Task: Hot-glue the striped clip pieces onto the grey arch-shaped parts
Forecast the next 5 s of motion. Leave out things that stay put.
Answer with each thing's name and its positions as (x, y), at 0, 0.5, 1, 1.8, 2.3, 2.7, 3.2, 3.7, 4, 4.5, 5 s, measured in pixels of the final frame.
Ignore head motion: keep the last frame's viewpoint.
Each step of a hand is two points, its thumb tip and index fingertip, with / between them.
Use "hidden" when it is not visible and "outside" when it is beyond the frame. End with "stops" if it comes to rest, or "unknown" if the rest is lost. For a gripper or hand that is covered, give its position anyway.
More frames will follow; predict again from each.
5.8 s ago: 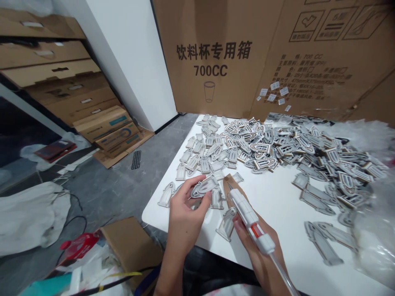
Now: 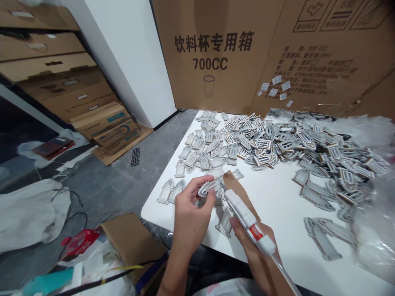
white hot glue gun: hidden (246, 219) (247, 215) (248, 211) (258, 207) (253, 215) (259, 203) (252, 207) (259, 214) (252, 211) (252, 210)
grey arch-shaped part: (210, 187) (210, 186) (210, 187) (210, 188) (199, 180) (198, 181) (197, 181) (195, 181) (197, 180) (198, 177) (193, 176)
left hand: (214, 189)/(214, 180) (213, 189)/(213, 180) (212, 188)/(214, 181) (210, 189)/(221, 183) (204, 182)/(198, 172) (204, 182)/(197, 172) (204, 182)/(197, 172) (202, 181)/(195, 171) (206, 186)/(196, 170) (204, 184)/(196, 167) (204, 185)/(191, 168)

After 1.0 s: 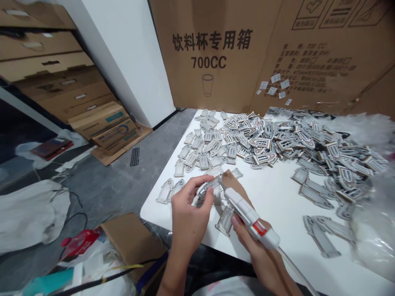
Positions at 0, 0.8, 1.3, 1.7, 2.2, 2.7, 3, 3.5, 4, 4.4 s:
white hot glue gun: (246, 215) (247, 210) (257, 206) (251, 215) (258, 202) (251, 207) (258, 213) (251, 210) (251, 209) (251, 206)
grey arch-shaped part: (209, 187) (209, 188) (197, 180) (196, 181) (196, 180) (193, 181) (196, 179) (197, 176) (192, 176) (191, 176)
left hand: (211, 188)/(213, 181) (208, 188)/(219, 182) (202, 181)/(197, 172) (203, 181)/(196, 171) (203, 181)/(196, 172) (201, 181)/(194, 171) (204, 186)/(195, 170) (202, 184)/(194, 167) (202, 184)/(189, 167) (202, 182)/(187, 170)

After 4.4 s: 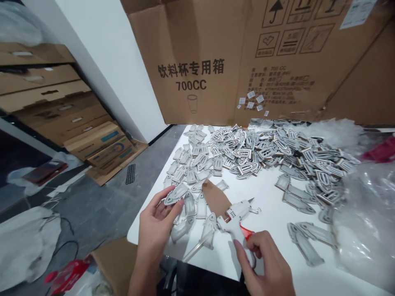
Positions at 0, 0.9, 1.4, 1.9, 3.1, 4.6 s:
white hot glue gun: (235, 220) (238, 221) (236, 224) (234, 231) (216, 241) (129, 234)
grey arch-shaped part: (177, 194) (194, 168) (202, 174) hidden hidden hidden
left hand: (185, 200)/(174, 188) (200, 173)/(194, 164) (202, 183)/(201, 171) (196, 249)/(191, 263) outside/(221, 271) (115, 257)/(119, 247)
right hand: (241, 243)/(250, 258) (237, 250)/(246, 261) (239, 251)/(246, 262) (231, 261)/(246, 259) (226, 290)/(235, 280) (156, 258)/(152, 235)

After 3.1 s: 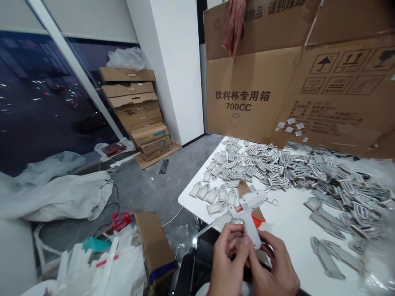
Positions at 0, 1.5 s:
white hot glue gun: (247, 209) (185, 192)
left hand: (250, 238)/(246, 231) (177, 201)/(177, 198)
right hand: (250, 239)/(257, 234) (197, 214)/(195, 200)

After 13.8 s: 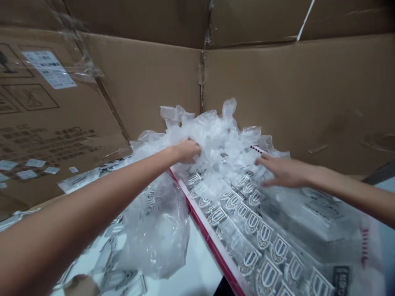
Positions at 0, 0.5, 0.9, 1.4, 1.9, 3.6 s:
heap of small clear plastic bags: (210, 148) (204, 146) (194, 147) (201, 137) (198, 141) (194, 138)
left hand: (195, 164)/(200, 158) (204, 141)/(200, 141) (219, 213)/(226, 197) (184, 124)/(180, 118) unknown
right hand: (261, 187)/(255, 169) (269, 195)/(266, 186) (221, 122)/(219, 116) (250, 218)/(250, 216) (207, 111)/(210, 105) unknown

